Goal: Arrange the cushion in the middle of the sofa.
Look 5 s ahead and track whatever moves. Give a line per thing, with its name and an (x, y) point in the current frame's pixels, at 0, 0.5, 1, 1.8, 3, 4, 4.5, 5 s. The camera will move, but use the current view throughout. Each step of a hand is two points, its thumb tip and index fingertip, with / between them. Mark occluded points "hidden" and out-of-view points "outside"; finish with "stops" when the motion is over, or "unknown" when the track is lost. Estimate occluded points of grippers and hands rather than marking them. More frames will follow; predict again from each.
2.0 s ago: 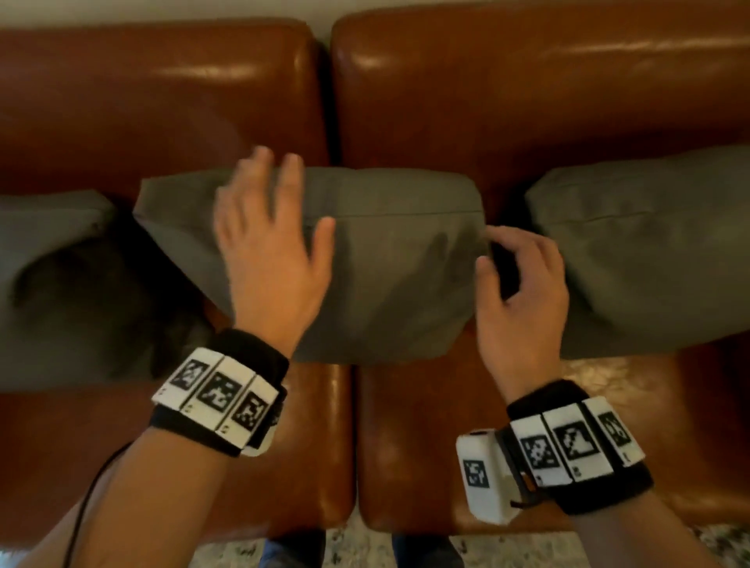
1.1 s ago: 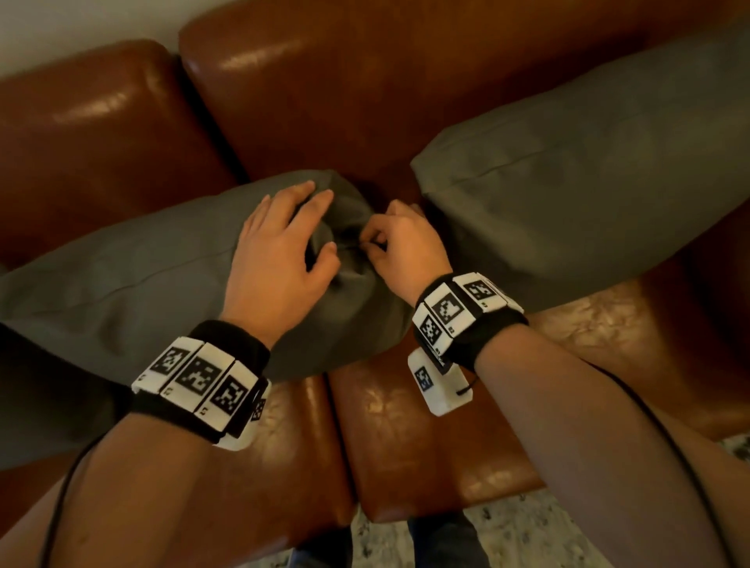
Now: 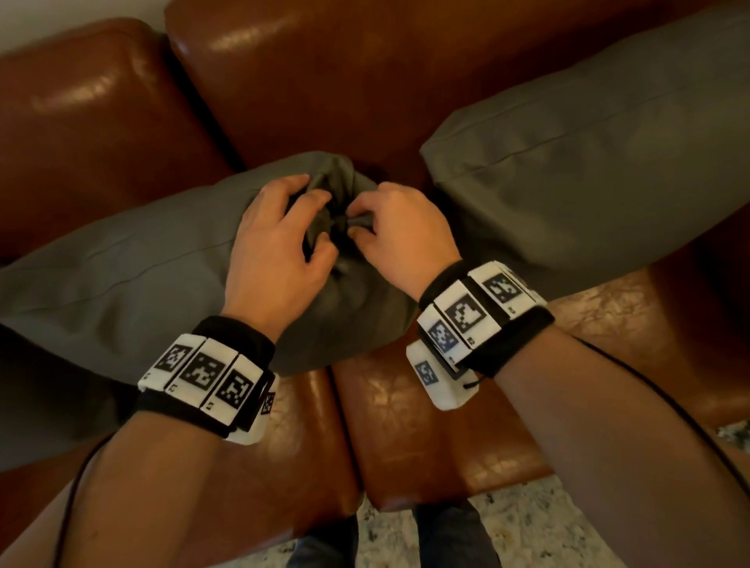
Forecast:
gray-green cushion: (217, 281) (214, 273) (209, 272) (226, 289) (243, 271) (250, 255) (260, 255) (253, 264)
left hand: (325, 235)/(323, 195) (349, 214)/(340, 185) (318, 211)/(304, 203) (355, 174)/(385, 169) (356, 140)/(351, 138) (333, 140)/(336, 109) (297, 183)/(294, 162) (240, 229)/(214, 185)
right hand: (347, 218)/(342, 201) (375, 207)/(373, 202) (340, 194)/(366, 228) (370, 228)/(371, 222) (381, 169)/(384, 208) (411, 134)/(407, 172) (400, 132)/(417, 155) (251, 220)/(261, 174)

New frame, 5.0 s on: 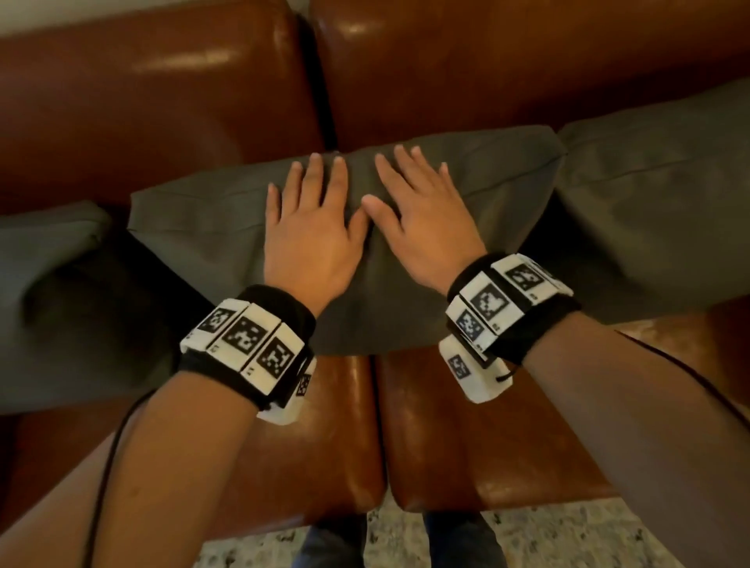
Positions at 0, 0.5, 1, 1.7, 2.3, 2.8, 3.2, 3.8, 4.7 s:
gray-green cushion: (357, 240) (352, 243) (357, 245) (353, 240) (355, 236) (368, 238) (377, 235) (326, 253) (350, 237)
left hand: (360, 204)/(336, 159) (239, 196)/(198, 169) (340, 218)/(319, 170) (260, 202)/(233, 165) (216, 243)/(236, 238) (237, 318)/(243, 318) (259, 323)/(256, 322) (278, 327)/(278, 341) (384, 177)/(371, 145)
right hand: (373, 196)/(382, 155) (448, 157)/(490, 126) (455, 179)/(485, 142) (430, 171)/(455, 144) (259, 214)/(280, 168) (266, 216)/(288, 172) (266, 220)/(286, 177) (305, 221)/(313, 177) (489, 270)/(479, 264)

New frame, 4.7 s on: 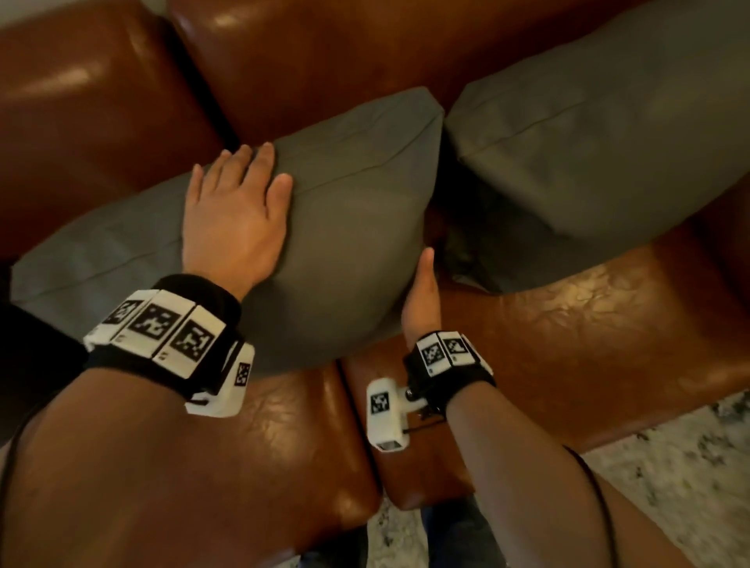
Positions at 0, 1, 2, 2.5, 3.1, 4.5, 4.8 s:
gray-green cushion: (270, 246) (271, 239) (279, 241) (286, 244) (258, 254) (261, 253) (274, 241)
left hand: (280, 175)/(263, 143) (264, 178)/(250, 147) (284, 182)/(263, 151) (284, 177)/(266, 144) (292, 294)/(303, 314) (320, 392)/(319, 389) (294, 375)/(299, 350)
right hand: (424, 250)/(418, 246) (430, 286)/(434, 293) (421, 266)/(425, 243) (405, 290)/(428, 267) (330, 283)/(329, 310) (318, 387)/(314, 381) (371, 357)/(357, 336)

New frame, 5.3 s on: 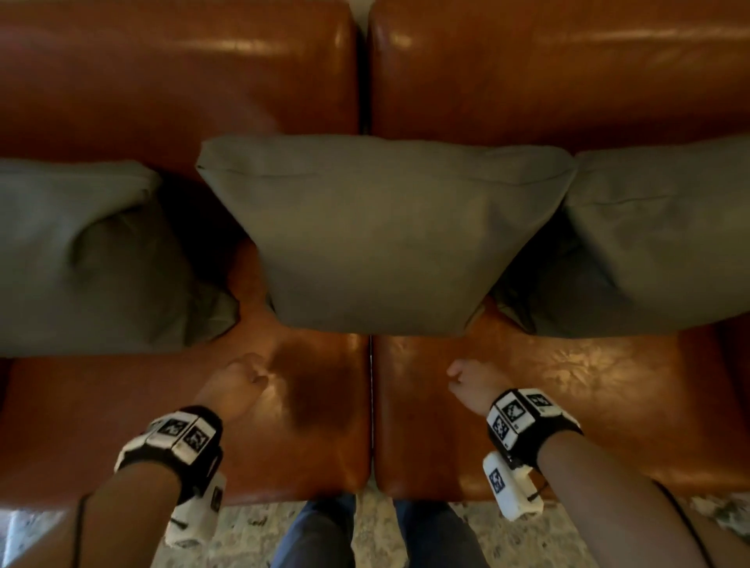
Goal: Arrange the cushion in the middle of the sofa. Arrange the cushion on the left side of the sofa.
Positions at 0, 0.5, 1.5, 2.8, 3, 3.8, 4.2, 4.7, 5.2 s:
gray-green cushion: (82, 258) (82, 258) (82, 258) outside (7, 261) (64, 243) outside (14, 231) (44, 251)
left hand: (261, 379)/(263, 372) (136, 374)/(155, 368) outside outside outside outside outside outside outside
right hand: (450, 378)/(445, 371) (273, 354)/(273, 347) outside outside outside outside outside (100, 253)/(114, 261) outside

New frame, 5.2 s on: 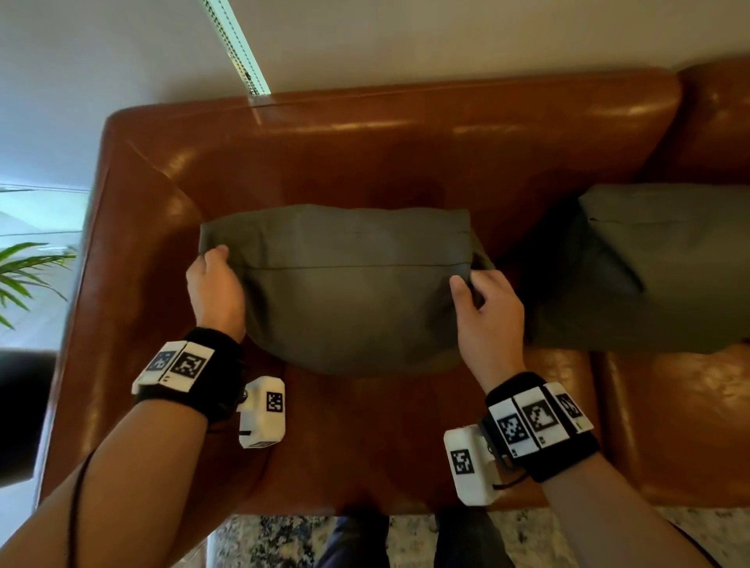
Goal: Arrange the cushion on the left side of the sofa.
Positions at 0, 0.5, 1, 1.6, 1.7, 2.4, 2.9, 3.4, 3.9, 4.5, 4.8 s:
gray-green cushion: (349, 287) (361, 284) (355, 277) (360, 283) (359, 283) (365, 284) (366, 283) (365, 283) (374, 282) (368, 282) (373, 277)
left hand: (223, 247)/(227, 243) (274, 261)/(224, 225) (455, 247)/(449, 228) (419, 252)/(421, 235) (425, 250)/(423, 234) (406, 215)/(416, 218) (422, 217)/(417, 219) (424, 213)/(427, 226) (463, 241)/(454, 213) (454, 239)/(444, 225) (453, 225)/(444, 232)
right hand: (458, 275)/(451, 284) (474, 277)/(465, 255) (467, 268)/(473, 251) (460, 243)/(459, 237) (448, 247)/(451, 231) (439, 243)/(439, 238) (452, 221)/(447, 226) (440, 228)/(440, 230) (461, 214)/(474, 229) (459, 203)/(451, 216) (468, 204)/(480, 223)

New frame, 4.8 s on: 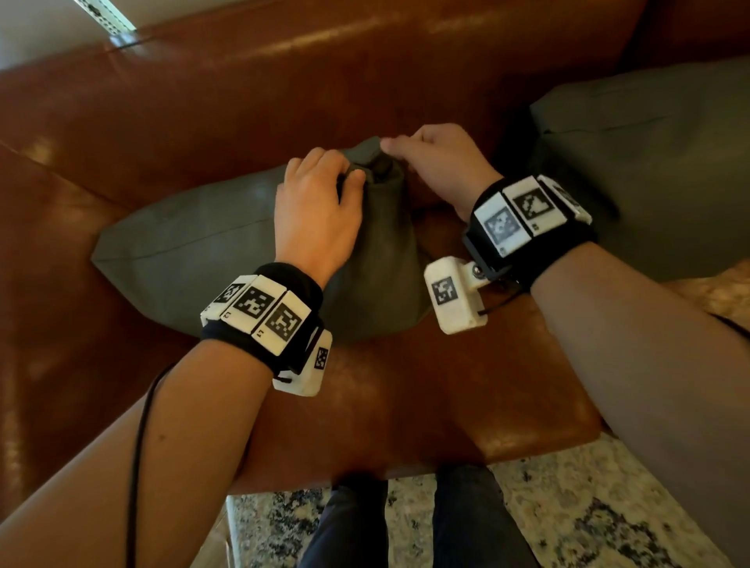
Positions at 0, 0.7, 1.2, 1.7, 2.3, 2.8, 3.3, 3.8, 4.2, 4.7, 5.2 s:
gray-green cushion: (272, 248) (271, 249) (267, 251) (269, 251) (282, 250) (273, 260) (286, 257) (270, 264) (283, 253) (319, 245) (327, 242)
left hand: (361, 168)/(356, 178) (354, 159)/(354, 179) (343, 175)/(344, 177) (358, 191)/(355, 159) (355, 220)/(361, 186) (263, 225)/(247, 193) (199, 233)/(172, 209) (119, 242)/(103, 225) (184, 267)/(200, 267) (243, 309)/(259, 310) (259, 321)/(272, 346)
right hand: (383, 136)/(403, 160) (369, 143)/(379, 166) (358, 142)/(375, 163) (377, 157)/(371, 157) (412, 185)/(402, 191) (272, 211)/(276, 174) (364, 184)/(396, 147) (320, 209)/(342, 166) (231, 233)/(245, 188) (258, 245)/(269, 198) (261, 244)/(273, 197)

